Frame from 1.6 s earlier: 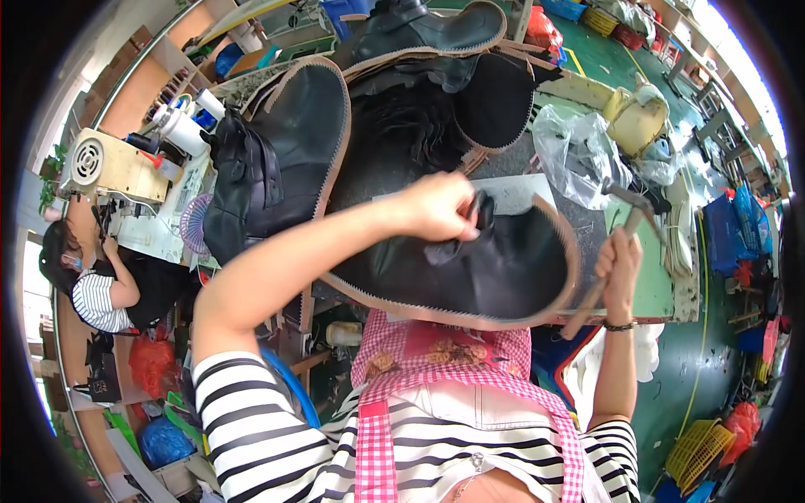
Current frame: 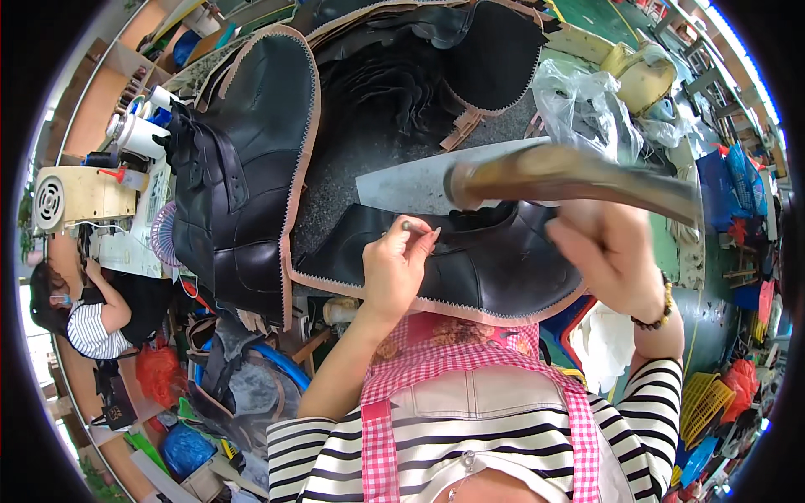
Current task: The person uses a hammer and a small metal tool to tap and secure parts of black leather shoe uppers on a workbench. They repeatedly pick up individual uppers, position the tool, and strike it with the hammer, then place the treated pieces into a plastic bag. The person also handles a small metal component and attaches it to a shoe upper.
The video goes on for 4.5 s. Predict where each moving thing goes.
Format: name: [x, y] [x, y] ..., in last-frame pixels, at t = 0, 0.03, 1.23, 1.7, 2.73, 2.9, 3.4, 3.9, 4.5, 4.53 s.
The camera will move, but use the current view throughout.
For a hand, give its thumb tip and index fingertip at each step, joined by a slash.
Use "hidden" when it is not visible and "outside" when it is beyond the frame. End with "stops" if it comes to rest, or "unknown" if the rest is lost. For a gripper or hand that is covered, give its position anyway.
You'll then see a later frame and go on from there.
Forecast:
wooden-handled hammer: [572, 186] [589, 189] [526, 221] [629, 211] [596, 190] [593, 196] [576, 209] [567, 199] [614, 183] [621, 182]
small metal punch: [409, 228] [413, 231] [433, 228] [446, 235] [236, 155] [155, 124] hidden hidden [425, 191] [416, 207]
black leather shoe upper: [453, 262] [452, 263] [455, 267] [462, 265] [254, 190] [208, 160] [261, 135] stops
black leather shoe upper: hidden hidden hidden hidden outside outside outside outside [443, 260] [439, 258]
left hand: [433, 232]/[428, 232] [434, 233]/[430, 233] [452, 233]/[447, 231] [458, 240]/[452, 236] [244, 158]/[237, 163] [184, 130]/[178, 134] [258, 11]/[248, 9] outside [435, 218]/[425, 210] [424, 230]/[414, 222]
right hand: [542, 246]/[544, 225] [547, 248]/[547, 224] [538, 255]/[549, 242] [581, 253]/[582, 218] [587, 193]/[593, 207] [582, 199]/[588, 213] [561, 213]/[567, 226] [556, 206]/[559, 218] [601, 195]/[604, 188] [613, 187]/[614, 192]

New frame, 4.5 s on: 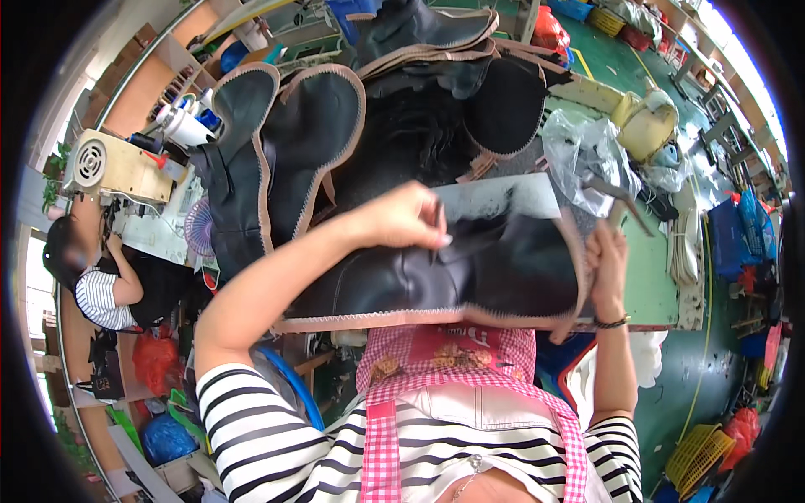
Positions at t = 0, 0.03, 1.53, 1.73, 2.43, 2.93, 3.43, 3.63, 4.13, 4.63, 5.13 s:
wooden-handled hammer: [610, 224] [617, 222] [493, 249] [541, 194] [505, 249] [512, 230] [505, 252] [571, 213] [598, 226] [566, 244] [561, 246]
small metal punch: [439, 216] [431, 231] [413, 250] [414, 251] [428, 242] [431, 243] [434, 233] [436, 229] [151, 120] [382, 23] [385, 71]
black leather shoe upper: [447, 274] [445, 275] [456, 286] [456, 287] [458, 292] [463, 292] [461, 292] [469, 281] [241, 140] [322, 227] [322, 227]
black leather shoe upper: [421, 31] [421, 31] [421, 31] [421, 31] [421, 31] [421, 31] [421, 31] [421, 31] [421, 31] [432, 24] outside
left hand: [444, 240]/[437, 232] [435, 252]/[427, 244] [427, 252]/[425, 252] [429, 256]/[426, 253] [445, 246]/[440, 248] [446, 250]/[444, 251] [451, 255]/[448, 255] [453, 246]/[449, 242] [187, 119]/[182, 124] [396, 30]/[383, 32] outside
right hand: [597, 234]/[601, 228] [609, 227]/[610, 232] [502, 275]/[517, 266] [523, 244]/[523, 222] [514, 278]/[531, 269] [524, 262]/[533, 246] [521, 271]/[529, 255] [566, 244]/[576, 247] [588, 229]/[590, 241] [554, 247]/[559, 258] [549, 248]/[554, 260]

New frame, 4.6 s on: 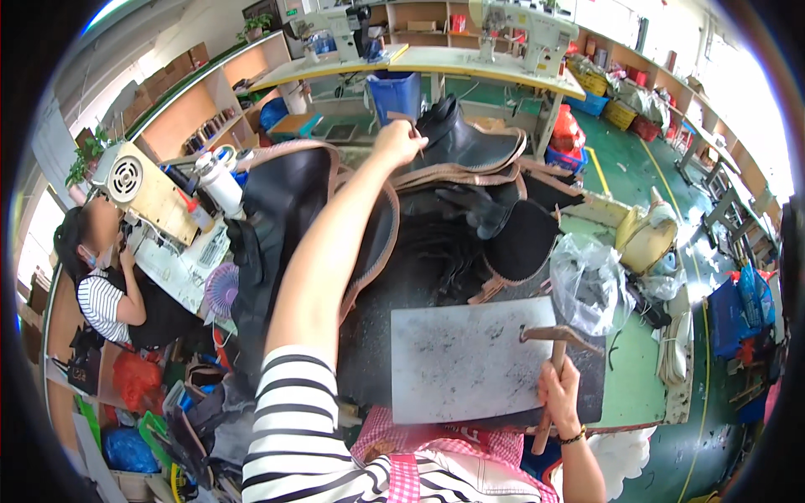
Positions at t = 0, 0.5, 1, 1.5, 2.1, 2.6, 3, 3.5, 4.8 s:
wooden-handled hammer: [557, 358] [552, 360] [586, 324] [531, 325] [523, 295] [636, 368] [508, 388] [516, 395] [525, 372]
small metal punch: [414, 133] [412, 190] [410, 284] [303, 386] [363, 380] [417, 371] [426, 372] hidden [474, 341]
black leather shoe upper: [274, 220] [274, 220] [274, 220] [274, 220] [269, 260] [304, 252] stops
black leather shoe upper: [459, 141] [461, 111] [439, 331] [412, 361] [435, 327] [486, 387] [479, 390] [483, 388] [471, 395]
left hand: [426, 142]/[414, 142] [459, 100]/[454, 94] [428, 296]/[420, 296] [318, 379]/[313, 380] [253, 191]/[244, 193] [433, 374]/[431, 371] [446, 378]/[441, 378] [453, 382]/[451, 380] [470, 354]/[463, 350]
right hand: [546, 361]/[549, 371] [541, 363]/[545, 372] [592, 323]/[575, 330] [491, 358]/[522, 319] [508, 320]/[530, 316] [607, 382]/[614, 383] [509, 408]/[502, 391] [511, 405]/[506, 388] [524, 393]/[535, 381]

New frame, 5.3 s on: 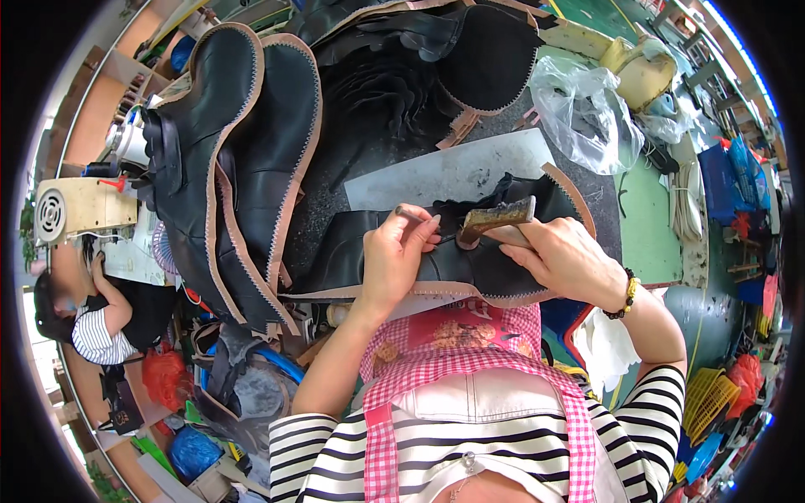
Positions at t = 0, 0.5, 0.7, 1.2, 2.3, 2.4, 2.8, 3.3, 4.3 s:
wooden-handled hammer: [499, 225] [511, 207] [524, 218] [572, 163] [582, 203] [585, 207] [564, 203] [564, 206] [595, 208]
small metal punch: [413, 216] [415, 216] [414, 216] [410, 216] [110, 162] [134, 135] [287, 33] [475, 3] outside
black leather shoe upper: [447, 254] [452, 255] [454, 254] [456, 250] [159, 180] [167, 154] stops
black leather shoe upper: outside outside outside outside outside outside outside [449, 40] [605, 35]
left hand: [434, 222]/[431, 222] [438, 221]/[434, 222] [443, 223]/[436, 223] [432, 220]/[428, 222] [121, 144]/[119, 150] [158, 70]/[155, 74] outside [490, 24]/[485, 20] [596, 7]/outside
right hand: [510, 252]/[532, 242] [525, 239]/[535, 220] [523, 240]/[528, 216] [556, 218]/[559, 193] [576, 203]/[574, 222] [577, 209]/[576, 227] [554, 212]/[556, 224] [552, 215]/[554, 229] [585, 207]/[581, 223]

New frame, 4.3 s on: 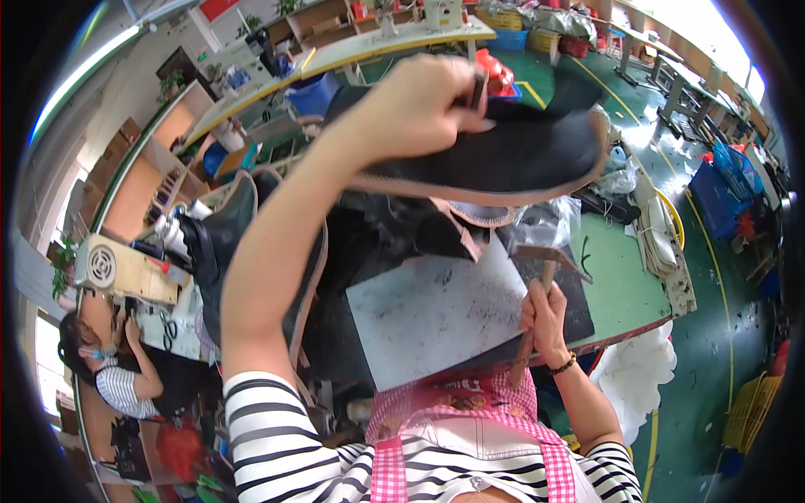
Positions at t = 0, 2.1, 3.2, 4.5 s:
wooden-handled hammer: [546, 279] [463, 283] [472, 332] [486, 309]
small metal punch: [479, 92] [389, 335] [400, 331] [400, 330]
black leather shoe upper: [484, 145] [425, 358] stops
left hand: [473, 126]/[466, 113] [405, 335]/[404, 335] [417, 333]/[416, 332] [419, 334]/[417, 334]
right hand: [535, 281]/[537, 295] [460, 321]/[463, 305] [484, 349]/[474, 335] [493, 333]/[504, 321]

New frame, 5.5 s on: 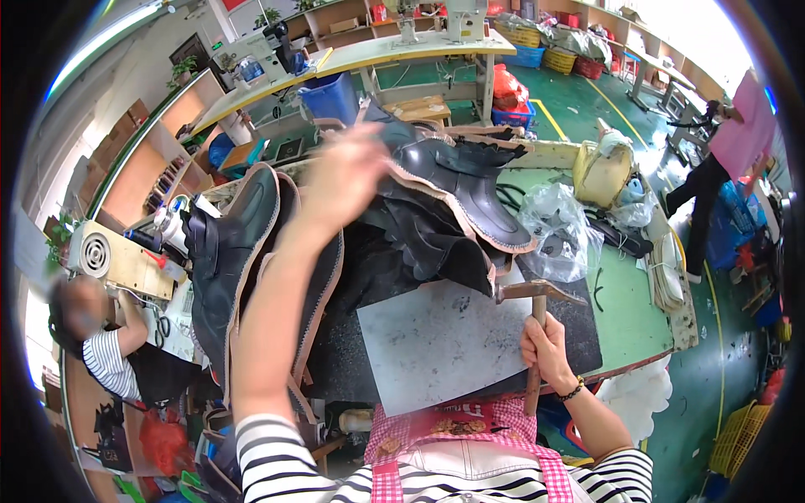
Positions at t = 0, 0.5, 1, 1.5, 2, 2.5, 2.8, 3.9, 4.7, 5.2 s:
wooden-handled hammer: [538, 314] [530, 310] [592, 295] [471, 343] [469, 338] [474, 340] [475, 335] [506, 330] [524, 313] [580, 300]
small metal punch: [445, 204] [458, 133] [427, 325] [392, 341] [404, 346] [403, 341] hidden hidden [412, 333] [167, 277]
black leather shoe upper: [459, 182] [467, 178] [442, 367] [435, 372] [436, 373] [437, 371] [434, 373] [441, 374] [450, 369] [319, 241]
left hand: [374, 166]/[368, 163] [448, 157]/[450, 147] [432, 343]/[427, 336] [408, 343]/[408, 343] [418, 348]/[417, 348] [416, 342]/[415, 343] [427, 350]/[422, 349] [443, 341]/[437, 341] [431, 339]/[428, 343] [212, 289]/[207, 291]
right hand: [529, 320]/[534, 331] [522, 316]/[520, 327] [580, 303]/[583, 304] [483, 364]/[474, 348] [481, 356]/[488, 342] [485, 362]/[500, 352] [471, 355]/[454, 338] [492, 346]/[487, 327] [527, 339]/[529, 329] [570, 300]/[571, 315]

